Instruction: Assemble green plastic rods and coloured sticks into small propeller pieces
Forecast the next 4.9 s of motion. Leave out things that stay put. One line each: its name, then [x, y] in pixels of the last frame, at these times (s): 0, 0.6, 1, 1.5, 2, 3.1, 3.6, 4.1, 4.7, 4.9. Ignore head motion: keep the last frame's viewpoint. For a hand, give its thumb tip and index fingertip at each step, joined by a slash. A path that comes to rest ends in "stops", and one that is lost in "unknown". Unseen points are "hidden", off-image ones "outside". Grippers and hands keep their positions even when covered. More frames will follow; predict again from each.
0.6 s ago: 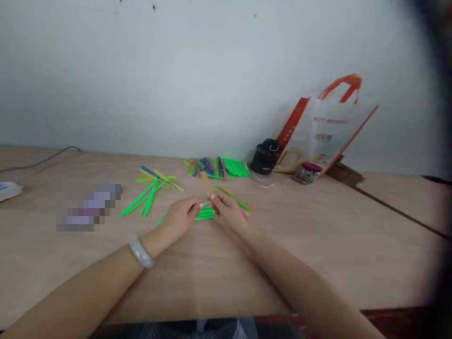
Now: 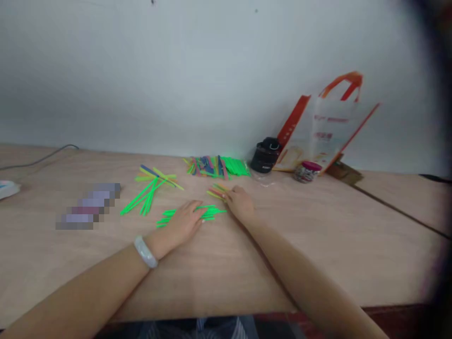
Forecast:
yellow propeller blade: [167, 181] [167, 181] [170, 181] [210, 196] [206, 198] [226, 192] hidden hidden hidden hidden
green plastic rod: [145, 197] [145, 197] [148, 196] [182, 205] [177, 215] [178, 218] hidden hidden hidden hidden
blue propeller blade: [157, 175] [157, 175] [157, 175] [157, 175] [157, 175] [157, 175] [157, 175] [157, 175] [176, 173] [197, 185]
green plastic rod: [152, 195] [152, 195] [152, 195] [152, 195] [152, 195] [152, 195] [152, 195] [153, 194] [151, 193] [170, 199]
left hand: [202, 219]/[208, 211] [184, 196]/[187, 188] [160, 190]/[163, 189] [194, 202]/[198, 201] [201, 209]/[201, 209] [204, 214]/[206, 216] [199, 219]/[205, 210] [162, 189]/[164, 184] [164, 184]/[166, 181] [183, 194]/[187, 191]
right hand: [224, 194]/[224, 197] [225, 195]/[224, 198] [224, 196]/[222, 197] [211, 196]/[209, 206] [204, 202]/[205, 211] [229, 188]/[227, 191] [225, 196]/[226, 196] [224, 197]/[222, 196] [218, 195]/[214, 198] [215, 192]/[212, 203]

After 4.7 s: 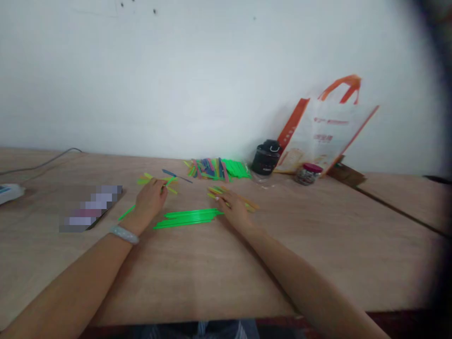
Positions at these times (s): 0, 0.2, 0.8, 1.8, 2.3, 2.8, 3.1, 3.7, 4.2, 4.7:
blue propeller blade: [177, 176] [197, 187] [207, 203] [236, 190] [231, 194] [234, 196] stops
green plastic rod: [152, 196] [170, 201] [177, 219] [178, 220] hidden hidden hidden hidden hidden hidden
yellow propeller blade: hidden [158, 183] [158, 183] [158, 183] [158, 183] [158, 183] [159, 184] [209, 205] [206, 209] [208, 203]
green plastic rod: [138, 201] [138, 201] [138, 201] [138, 201] [138, 201] [138, 201] [139, 202] [179, 217] stops
left hand: [165, 187]/[167, 184] [183, 196]/[187, 194] [201, 212]/[202, 210] [204, 213]/[206, 215] [202, 223]/[206, 212] [173, 196]/[175, 190] [152, 190]/[153, 191] [198, 212]/[202, 209] [200, 213]/[202, 213] [199, 209]/[198, 214]
right hand: [218, 197]/[214, 200] [215, 195]/[211, 205] [205, 205]/[207, 213] [236, 185]/[231, 187] [232, 193]/[233, 196] [231, 192]/[229, 191] [220, 198]/[217, 194] [209, 201]/[212, 213] [203, 208]/[206, 216] [209, 201]/[211, 209]

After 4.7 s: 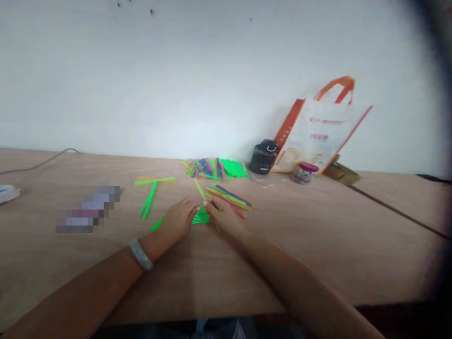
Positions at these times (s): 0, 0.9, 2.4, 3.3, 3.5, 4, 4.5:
yellow propeller blade: [206, 202] [224, 194] hidden hidden hidden hidden hidden
yellow propeller blade: [155, 180] [155, 180] [206, 201] [226, 194] [226, 195] hidden hidden
green plastic rod: [150, 200] [150, 200] [178, 216] [180, 222] [179, 227] [179, 229] [179, 232]
left hand: [197, 208]/[196, 213] [201, 220]/[204, 213] [196, 209]/[198, 208] [206, 221]/[210, 222] [202, 223]/[206, 218] [202, 227]/[205, 214] [162, 193]/[160, 189]
right hand: [207, 200]/[209, 208] [226, 195]/[226, 197] [205, 202]/[206, 209] [229, 191]/[226, 193] [228, 194]/[226, 197] [224, 197]/[223, 197] [219, 199]/[217, 198]

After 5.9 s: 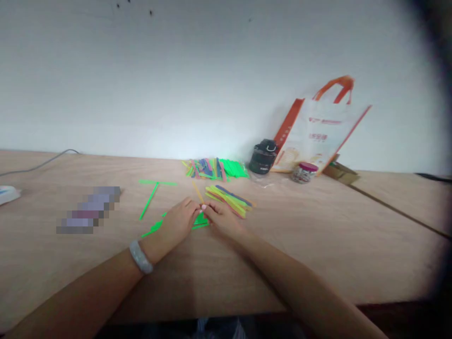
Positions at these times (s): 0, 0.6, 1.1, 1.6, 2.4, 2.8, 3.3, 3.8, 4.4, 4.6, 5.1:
orange propeller blade: [202, 205] [222, 185] [230, 198] hidden hidden hidden hidden hidden hidden hidden hidden
green propeller blade: [157, 183] [157, 183] [157, 183] [157, 183] [190, 182] [208, 203] [204, 207] [229, 194] hidden hidden hidden
green plastic rod: [150, 201] [150, 201] [150, 201] [150, 201] [165, 197] [178, 214] [173, 219] [177, 222] hidden hidden hidden
left hand: [200, 209]/[198, 213] [192, 202]/[191, 212] [201, 228]/[205, 216] [199, 226]/[203, 215] [173, 195]/[179, 191] [198, 211]/[201, 209] [199, 212]/[198, 216] [202, 217]/[206, 219] [198, 223]/[198, 208] [199, 219]/[200, 206] [173, 200]/[172, 199]
right hand: [202, 206]/[202, 214] [220, 188]/[215, 195] [221, 200]/[221, 199] [222, 201]/[221, 203] [220, 193]/[216, 197] [204, 203]/[210, 214] [201, 208]/[207, 217] [228, 190]/[226, 195] [228, 193]/[228, 193] [227, 193]/[228, 192] [241, 184]/[238, 191]

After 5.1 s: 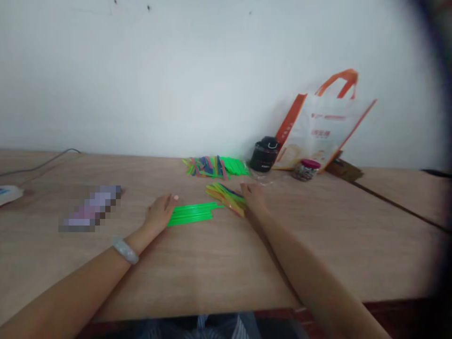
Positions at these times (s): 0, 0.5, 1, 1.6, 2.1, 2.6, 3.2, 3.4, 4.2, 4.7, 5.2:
orange propeller blade: hidden hidden hidden [226, 201] [226, 201] [224, 200] [223, 198] [223, 198] [211, 200] stops
green plastic rod: hidden hidden hidden hidden hidden hidden [196, 210] [194, 208] [184, 216] stops
left hand: [174, 198]/[173, 197] [178, 190]/[181, 192] [203, 233]/[207, 229] [203, 258]/[215, 242] [202, 259]/[214, 243] [202, 225]/[205, 217] [205, 211]/[204, 211] [204, 208]/[210, 202] [204, 209]/[209, 205] [204, 211]/[207, 210] [199, 211]/[208, 203]
right hand: [242, 182]/[239, 189] [241, 182]/[236, 189] [224, 203]/[219, 203] [217, 243]/[212, 240] [217, 242]/[213, 240] [224, 209]/[222, 206] [227, 199]/[225, 200] [224, 195]/[220, 194] [212, 203]/[206, 207] [211, 209]/[202, 204] [215, 201]/[209, 194]

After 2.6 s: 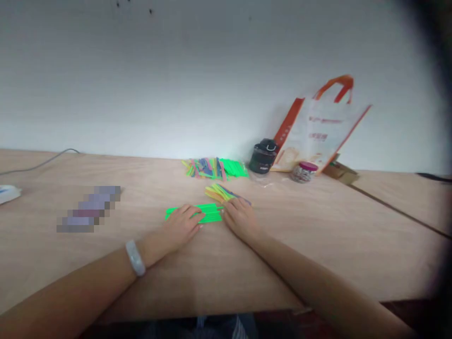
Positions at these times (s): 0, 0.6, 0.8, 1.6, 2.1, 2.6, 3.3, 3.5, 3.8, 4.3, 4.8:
orange propeller blade: [224, 200] [222, 199] [222, 199] [211, 200] [210, 200] [210, 199] [153, 188] stops
green plastic rod: hidden [196, 210] [194, 208] [184, 215] [183, 216] [184, 215] [139, 205] stops
left hand: [202, 225]/[204, 217] [204, 211]/[204, 211] [203, 208]/[210, 202] [204, 209]/[208, 206] [203, 211]/[206, 210] [199, 211]/[207, 203] [146, 194]/[146, 197] [153, 193]/[153, 193] [196, 212]/[199, 209] [204, 226]/[201, 223] [204, 219]/[205, 217]
right hand: [223, 210]/[221, 206] [226, 199]/[224, 201] [224, 196]/[219, 195] [211, 203]/[205, 207] [210, 209]/[201, 204] [214, 201]/[208, 195] [231, 196]/[226, 192] [231, 197]/[228, 196] [230, 198]/[228, 197] [234, 197]/[232, 200] [225, 200]/[219, 196]

